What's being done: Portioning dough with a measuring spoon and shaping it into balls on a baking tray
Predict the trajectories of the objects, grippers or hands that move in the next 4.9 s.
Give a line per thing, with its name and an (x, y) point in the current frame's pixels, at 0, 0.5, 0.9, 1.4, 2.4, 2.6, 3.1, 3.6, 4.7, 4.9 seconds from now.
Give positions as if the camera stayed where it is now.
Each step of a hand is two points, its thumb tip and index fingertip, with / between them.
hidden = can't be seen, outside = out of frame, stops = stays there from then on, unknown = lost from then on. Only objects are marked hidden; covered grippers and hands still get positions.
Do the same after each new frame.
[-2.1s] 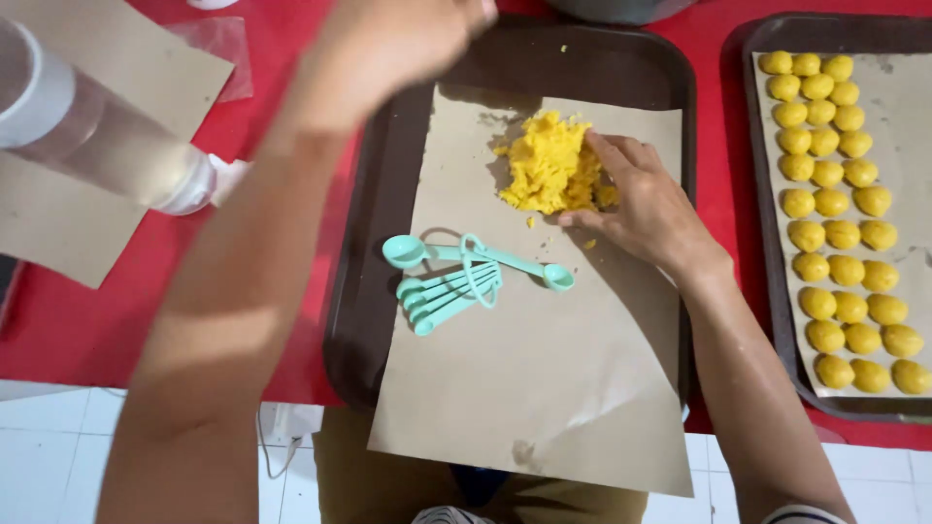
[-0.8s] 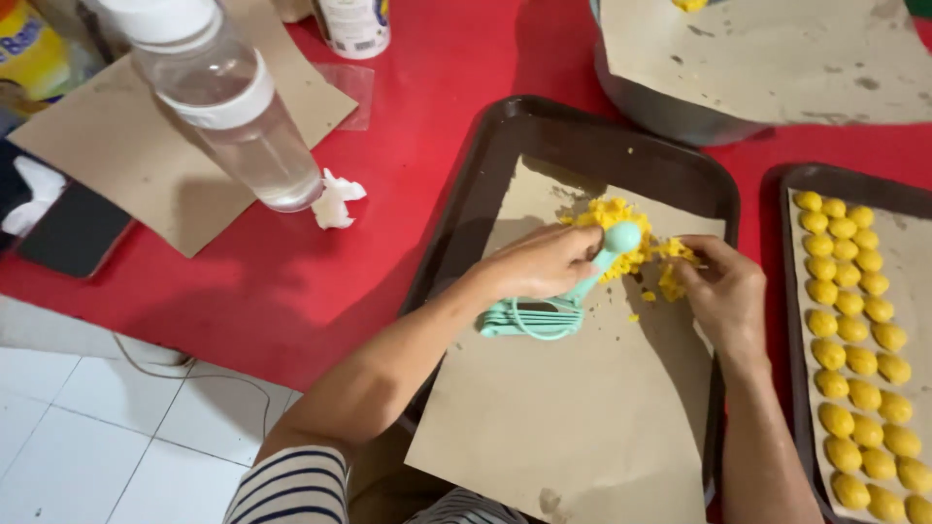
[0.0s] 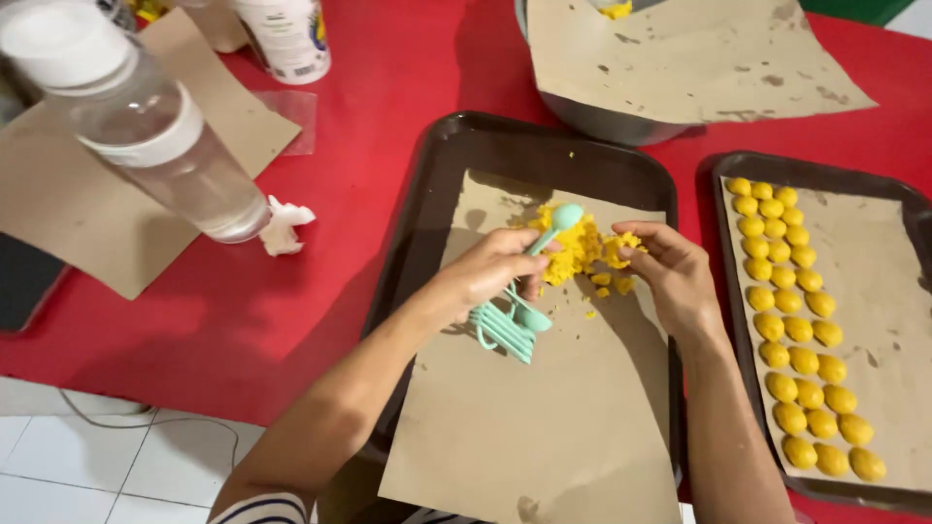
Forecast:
mint green measuring spoon set: (521, 295) (530, 311) (525, 310) (498, 339) (495, 340) (494, 346) (506, 335) (508, 338) (505, 333) (503, 331)
small portion of yellow dough: (622, 249) (618, 248) (619, 245) (589, 254) (573, 272) (578, 280) (574, 262) (575, 269) (566, 255) (564, 253)
left hand: (544, 259)/(559, 251) (561, 275)/(592, 262) (563, 246)/(589, 259) (551, 271)/(562, 296) (548, 284)/(557, 307) (550, 293)/(556, 314) (546, 274)/(553, 295) (547, 277)/(556, 296) (545, 266)/(555, 283) (544, 266)/(554, 283)
right hand: (620, 252)/(623, 223) (623, 257)/(620, 224) (621, 250)/(620, 224) (581, 265)/(591, 232) (572, 278)/(568, 260) (558, 296)/(553, 253) (585, 271)/(580, 238) (587, 265)/(587, 251) (594, 259)/(598, 249) (598, 267)/(579, 220)

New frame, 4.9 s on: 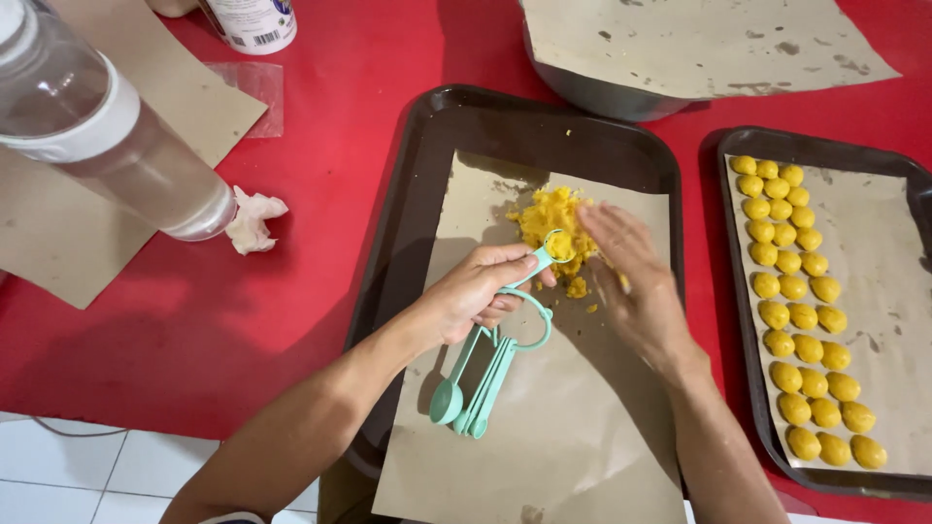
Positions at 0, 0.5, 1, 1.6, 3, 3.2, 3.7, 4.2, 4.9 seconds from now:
small portion of yellow dough: (559, 245) (568, 246) (554, 247) (550, 256) (565, 260) (568, 262) (679, 222) (779, 185) (818, 181)
left hand: (537, 259)/(549, 277) (542, 260)/(552, 278) (531, 257)/(543, 277) (536, 261)/(545, 284) (540, 266)/(551, 286) (541, 269)/(548, 289) (539, 279)/(537, 302) (551, 269)/(564, 289) (532, 279)/(545, 302)
right hand: (596, 259)/(576, 209) (577, 273)/(572, 212) (585, 259)/(568, 213) (588, 271)/(554, 224) (565, 246)/(551, 225) (552, 268)/(549, 238) (564, 270)/(552, 250) (770, 189)/(762, 166) (812, 194)/(810, 168)

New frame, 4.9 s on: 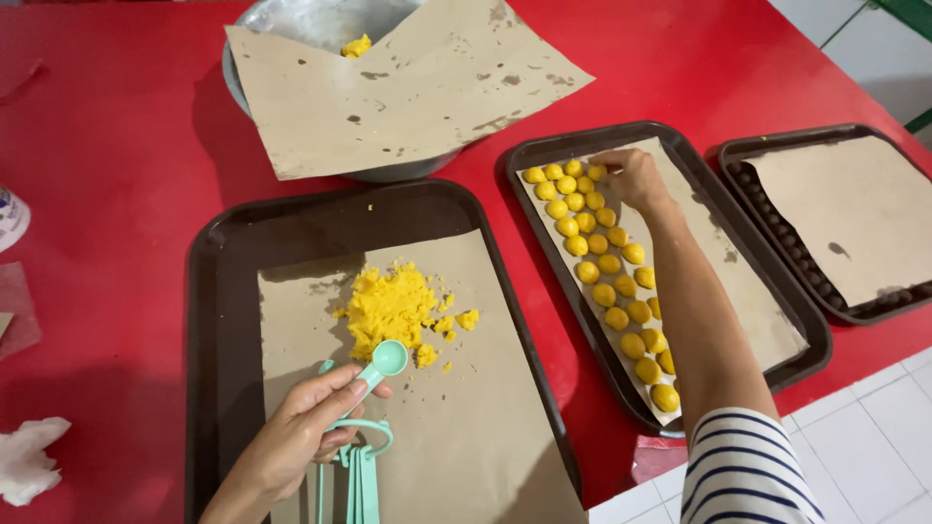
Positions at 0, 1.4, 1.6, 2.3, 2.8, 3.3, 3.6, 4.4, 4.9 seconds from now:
left hand: (365, 384)/(392, 395) (368, 382)/(392, 396) (368, 383)/(392, 388) (367, 383)/(389, 389) (365, 386)/(388, 392) (366, 382)/(389, 383) (365, 381)/(388, 381) (363, 377)/(386, 385) (360, 378)/(383, 376)
right hand: (602, 179)/(591, 160) (614, 236)/(582, 233) (604, 266)/(592, 251) (594, 271)/(585, 254) (592, 271)/(585, 254) (619, 306)/(608, 283) (616, 318)/(610, 290) (655, 373)/(639, 346) (658, 381)/(647, 344)

